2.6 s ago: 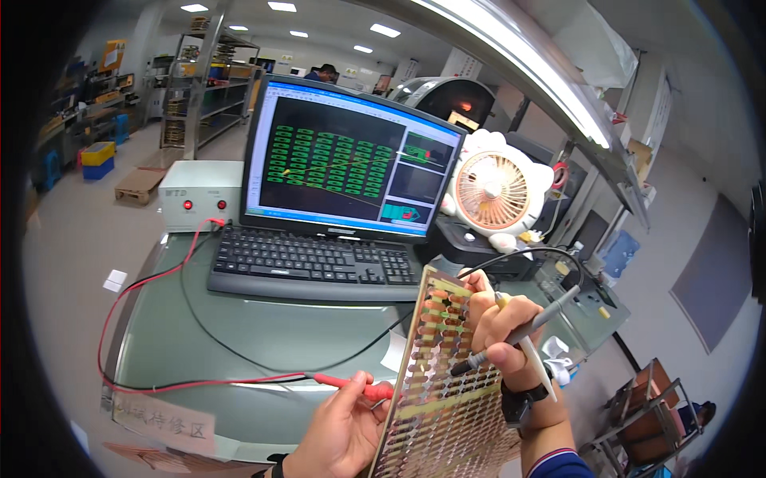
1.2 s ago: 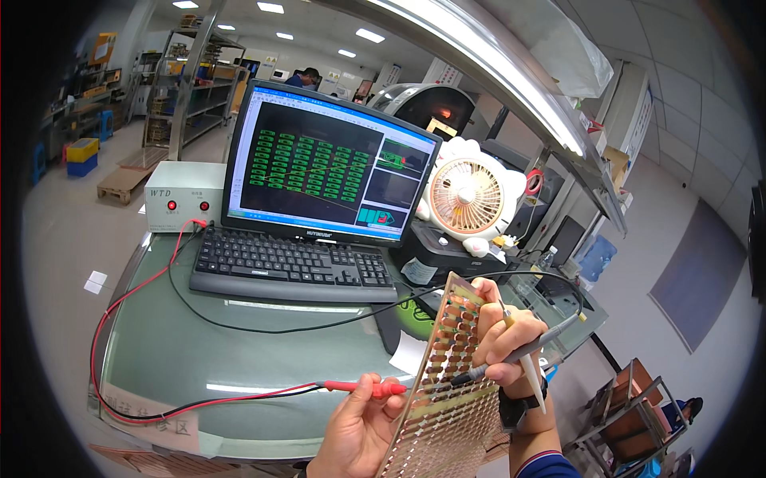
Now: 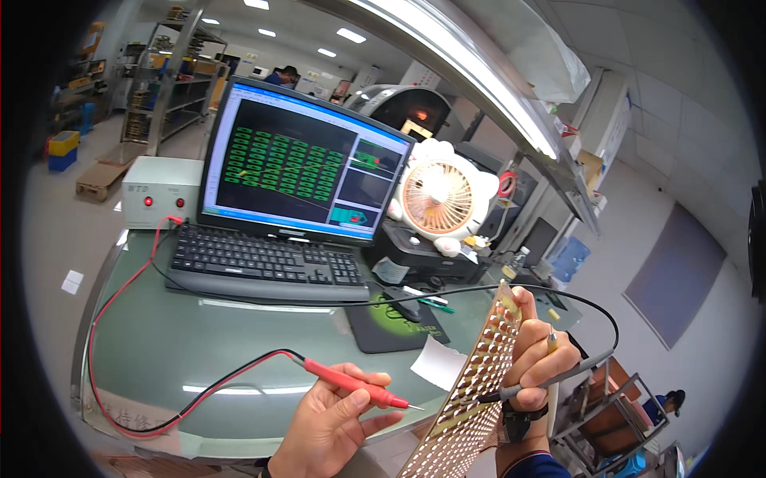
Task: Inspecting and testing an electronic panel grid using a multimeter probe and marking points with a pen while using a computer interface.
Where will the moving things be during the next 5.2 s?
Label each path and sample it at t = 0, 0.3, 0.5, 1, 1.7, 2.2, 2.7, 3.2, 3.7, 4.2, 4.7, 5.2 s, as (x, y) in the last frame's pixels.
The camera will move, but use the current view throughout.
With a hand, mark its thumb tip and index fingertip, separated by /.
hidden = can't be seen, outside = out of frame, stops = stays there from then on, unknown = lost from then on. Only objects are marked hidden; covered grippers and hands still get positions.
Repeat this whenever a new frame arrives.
copper circuit panel: (469, 394) (479, 397) (481, 397) (473, 400) (572, 394) (582, 406) (581, 413) (472, 402) (467, 413) (458, 409) (458, 409) (453, 413)
red test probe: (356, 385) (371, 383) (381, 383) (371, 378) (450, 427) (461, 441) (459, 445) (383, 398) (346, 384) (334, 381) (324, 377) (320, 373)
gray test probe: (536, 382) (544, 382) (544, 379) (533, 363) (606, 430) (582, 415) (554, 398) (525, 379) (490, 343) (481, 338) (483, 341) (469, 339)
white pen tool: (552, 344) (556, 377) (557, 385) (538, 375) (635, 382) (609, 384) (581, 385) (551, 385) (500, 367) (490, 363) (492, 364) (482, 361)
white paper label: (438, 363) (440, 364) (440, 363) (425, 355) (528, 401) (557, 416) (580, 420) (431, 364) hidden hidden hidden hidden
left hand: (364, 392)/(361, 375) (366, 384)/(373, 373) (371, 383)/(380, 375) (364, 376)/(376, 370) (449, 431)/(457, 419) (468, 449)/(470, 431) (476, 454)/(473, 434) (372, 394)/(394, 384) (350, 381)/(391, 377) (347, 373)/(386, 370) (329, 373)/(340, 370) (310, 365)/(319, 364)
right hand: (520, 400)/(524, 380) (522, 407)/(531, 382) (514, 401)/(523, 387) (490, 393)/(501, 377) (601, 438)/(606, 418) (610, 438)/(617, 413) (607, 434)/(613, 410) (504, 401)/(519, 378) (445, 371)/(467, 358) (438, 363)/(457, 352) (437, 368)/(462, 356) (428, 362)/(453, 352)

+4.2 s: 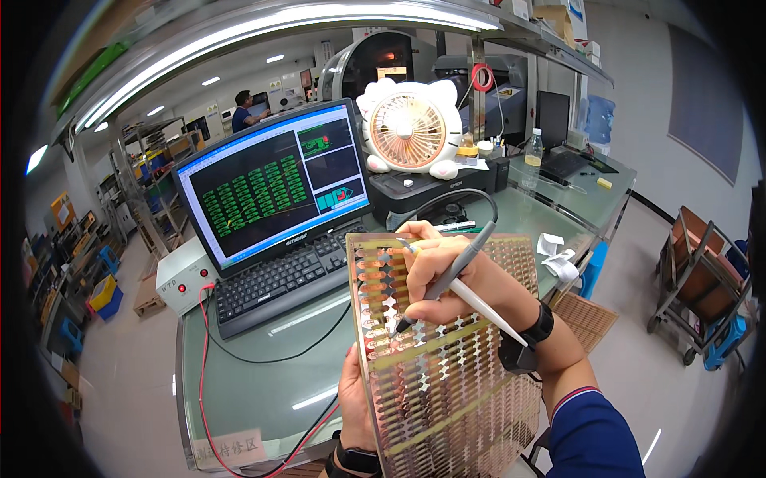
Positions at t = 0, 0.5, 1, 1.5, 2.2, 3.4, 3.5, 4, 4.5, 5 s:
copper circuit panel: (445, 361) (441, 362) (441, 366) (437, 361) (432, 351) (430, 354) (428, 354) (424, 348) (420, 346) (414, 341)
red test probe: (345, 358) (341, 357) (332, 355) (266, 348) (272, 319) (268, 323) (260, 320) (294, 324) (303, 325) (317, 329)
gray test probe: (449, 275) (447, 279) (435, 281) (410, 272) (405, 273) (412, 276) stops
white pen tool: (472, 299) (469, 300) (460, 300) (439, 287) (431, 288) (434, 290) (433, 292) (435, 291) (436, 292) (429, 296)
left hand: (355, 347)/(384, 333) (346, 351)/(352, 346) (321, 351)/(327, 349) (266, 341)/(268, 340) (269, 307)/(280, 312) (266, 308)/(278, 316) (252, 303)/(269, 309) (303, 318)/(301, 321) (315, 321)/(309, 322) (319, 320)/(322, 329)
right hand: (406, 318)/(424, 299) (404, 324)/(427, 303) (396, 320)/(421, 301) (385, 305)/(402, 293) stops

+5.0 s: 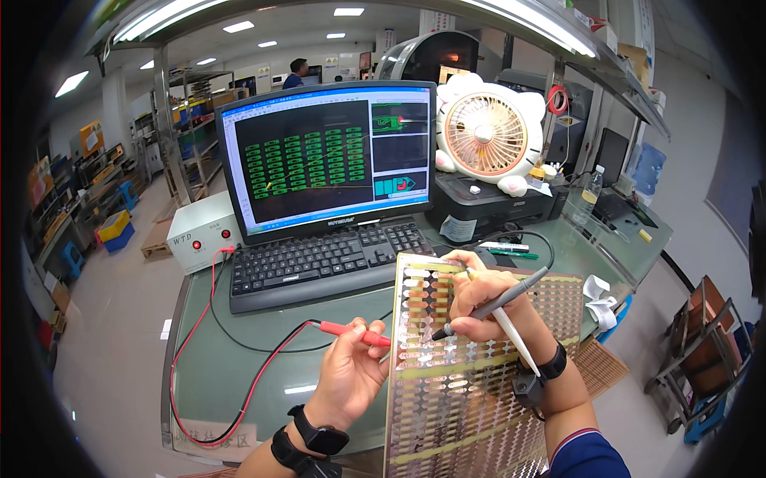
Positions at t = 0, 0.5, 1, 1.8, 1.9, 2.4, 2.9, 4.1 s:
copper circuit panel: (476, 373) (486, 361) (630, 364) (541, 371) (541, 372) (537, 374) (532, 370) (670, 362)
red test probe: (356, 333) (379, 345) (442, 395) (444, 393) (446, 392) (442, 393) (440, 389) (491, 431)
gray test probe: (493, 304) (539, 327) (666, 399) (637, 378) (637, 376) (632, 375) (626, 370) (675, 448)
white pen tool: (505, 325) (551, 340) (672, 398) (638, 387) (638, 383) (635, 382) (630, 376) (700, 396)
white paper label: hidden (423, 333) (564, 372) (490, 366) (489, 363) (485, 363) (479, 359) (595, 391)
left hand: (361, 324)/(362, 335) (396, 341)/(394, 342) (475, 391)/(476, 376) (444, 374)/(454, 374) (445, 374)/(455, 374) (443, 373)/(453, 373) (441, 371)/(452, 369) (503, 429)/(509, 416)
right hand: (447, 328)/(471, 319) (500, 359)/(522, 331) (648, 442)/(672, 386) (595, 410)/(615, 367) (599, 406)/(609, 367) (591, 401)/(606, 367) (578, 393)/(595, 363) (670, 424)/(681, 387)

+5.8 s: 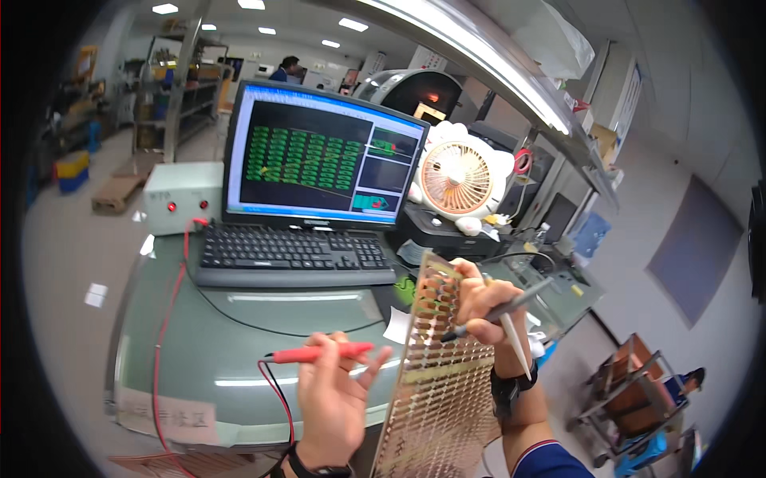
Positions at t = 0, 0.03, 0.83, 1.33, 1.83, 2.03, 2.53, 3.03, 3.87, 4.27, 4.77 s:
copper circuit panel: (437, 376) (434, 376) (428, 383) (428, 383) (428, 383) (424, 378) (419, 365) (439, 336) (538, 361) (240, 146) (281, 229)
red test probe: (321, 353) (309, 345) (279, 295) (172, 308) (118, 373) stops
gray test probe: (499, 311) (493, 308) (342, 195) (148, 282) (159, 318) stops
white pen tool: (510, 331) (506, 328) (371, 233) (460, 289) (522, 361) (511, 384) (509, 372) (570, 316) (664, 255) (606, 269) (552, 337)
white paper label: (397, 325) (395, 323) hidden hidden hidden hidden hidden hidden hidden (515, 259) (544, 315)
left hand: (337, 344)/(339, 349) (319, 336)/(322, 343) (301, 296)/(303, 262) (183, 309)/(189, 304) outside/(265, 469) outside outside (241, 442)/(252, 438) outside unknown
right hand: (472, 332)/(483, 319) (463, 327)/(474, 316) (330, 231)/(331, 234) (430, 252)/(422, 260) (520, 345)/(518, 351) (502, 372)/(495, 379) (500, 352)/(497, 355) (559, 290)/(547, 285) (676, 213)/(650, 209) (628, 214)/(608, 198) (525, 330)/(548, 306)

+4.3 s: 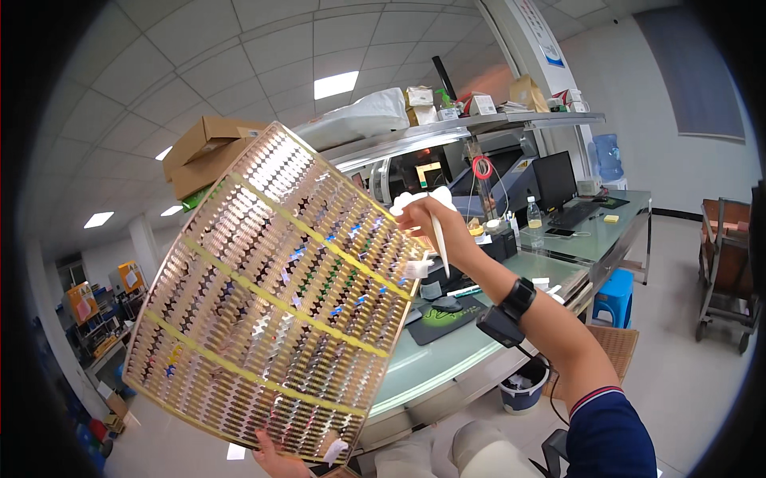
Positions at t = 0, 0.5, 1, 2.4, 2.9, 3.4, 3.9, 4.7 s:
copper circuit panel: (273, 299) (312, 319) (330, 327) (383, 326) (444, 330) (433, 350) (428, 356) (412, 370)
white pen tool: (439, 241) (463, 297) (511, 276) hidden (558, 296) hidden hidden (499, 307)
white paper label: (416, 269) (442, 288) (490, 255) hidden hidden hidden hidden hidden
left hand: (256, 433)/(259, 419) (265, 443)/(274, 432) (308, 463)/(272, 446) (378, 425)/(392, 412) outside outside (285, 400)/(287, 397) (256, 419)/(245, 418)
right hand: (409, 212)/(405, 210) (441, 303)/(432, 283) (491, 259)/(492, 256) (488, 294)/(479, 295) (534, 282)/(522, 286) (516, 298)/(507, 302) (506, 299)/(496, 302) (473, 305)/(466, 309)

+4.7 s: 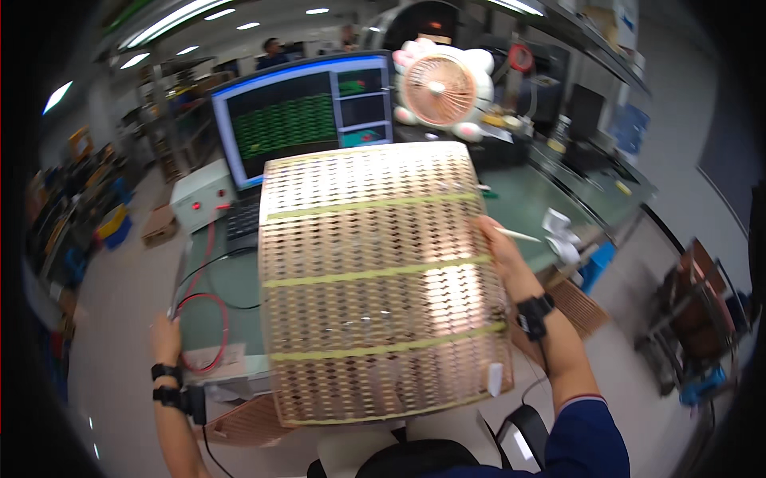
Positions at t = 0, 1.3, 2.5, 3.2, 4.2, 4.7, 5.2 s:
copper circuit panel: (381, 281) (348, 299) (325, 334) (336, 334) stops
red test probe: (175, 317) (129, 357) (177, 315) (173, 317) (162, 313) stops
gray test probe: hidden (108, 330) (143, 309) (152, 314) (144, 317) stops
white pen tool: (515, 234) (458, 229) (408, 266) (490, 392) (512, 389) stops
left hand: (177, 321)/(165, 319) (100, 321)/(105, 312) (146, 294)/(148, 281) (149, 306)/(163, 304) (147, 305)/(156, 299) (151, 306)/(159, 303) (153, 306)/(162, 303)
right hand: (482, 218)/(471, 219) (428, 225)/(419, 228) (390, 260)/(412, 260) (453, 405)/(449, 390) (487, 400)/(497, 387) stops

